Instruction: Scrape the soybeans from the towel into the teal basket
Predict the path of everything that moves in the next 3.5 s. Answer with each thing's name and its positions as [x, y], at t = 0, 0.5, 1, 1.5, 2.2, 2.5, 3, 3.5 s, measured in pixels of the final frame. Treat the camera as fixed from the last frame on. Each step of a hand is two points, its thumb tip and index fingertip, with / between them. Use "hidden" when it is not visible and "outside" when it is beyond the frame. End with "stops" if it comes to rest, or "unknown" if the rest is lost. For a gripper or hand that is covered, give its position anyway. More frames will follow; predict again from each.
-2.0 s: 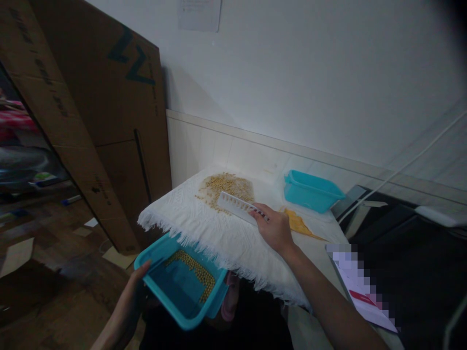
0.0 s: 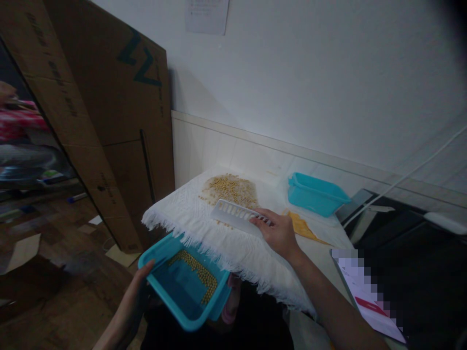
white slotted plastic scraper: [239, 217] [236, 221] [255, 235] [231, 236] [236, 216] [231, 213] [226, 211] [229, 218]
right hand: [253, 217]/[249, 213] [249, 222]/[243, 219] [269, 238]/[262, 233] [245, 243]/[240, 237] [248, 218]/[245, 215] [243, 218]/[239, 214] [238, 216]/[234, 212] [242, 221]/[237, 218]

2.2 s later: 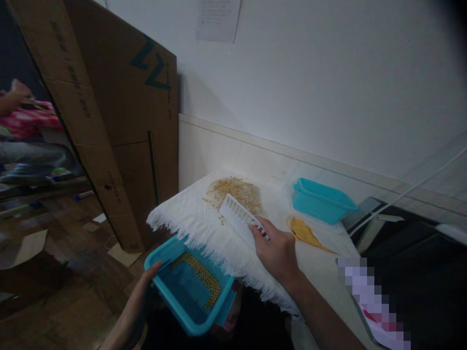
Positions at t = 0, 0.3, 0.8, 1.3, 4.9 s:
white slotted plastic scraper: [242, 220] [237, 217] [232, 215] [235, 222] [236, 214]
right hand: [255, 223]/[251, 220] [250, 222]/[245, 218] [244, 220]/[240, 216] [249, 226]/[243, 222] [249, 216]/[244, 213]

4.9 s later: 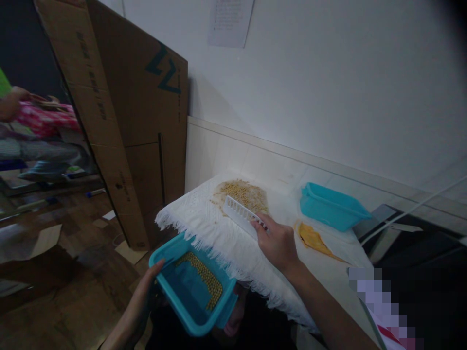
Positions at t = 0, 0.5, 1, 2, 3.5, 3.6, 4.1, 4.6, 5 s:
white slotted plastic scraper: [244, 217] [246, 218] [242, 219] [225, 231] [233, 207] [232, 207] [230, 210] [223, 210] [220, 212]
right hand: [257, 220]/[252, 216] [258, 223]/[254, 219] [254, 223]/[250, 220] [240, 231]/[233, 229] [244, 210]/[240, 205] [243, 210]/[239, 205] [241, 212]/[237, 207] [233, 212]/[229, 207] [231, 216]/[227, 212]

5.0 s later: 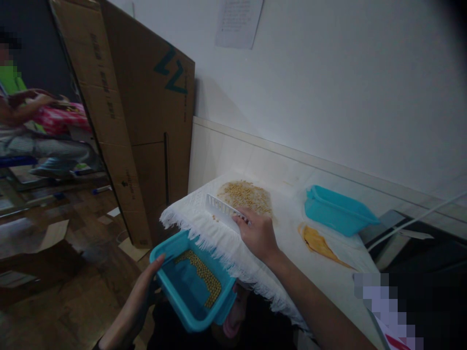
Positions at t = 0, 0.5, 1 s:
white slotted plastic scraper: [225, 212] [222, 243] [235, 205]
right hand: [236, 217]/[232, 212] [237, 245]/[226, 241] [242, 203]/[240, 201]

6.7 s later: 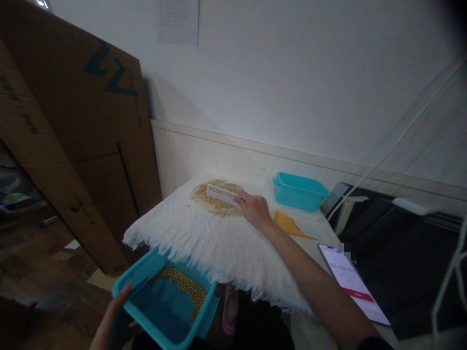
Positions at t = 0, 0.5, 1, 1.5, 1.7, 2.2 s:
white slotted plastic scraper: [224, 195] [218, 200] [211, 204] [212, 203] [223, 208] [214, 217]
right hand: [236, 198]/[236, 197] [231, 204]/[231, 204] [225, 210]/[226, 209] [228, 209]/[227, 208] [236, 214]/[236, 213] [229, 225]/[228, 224]

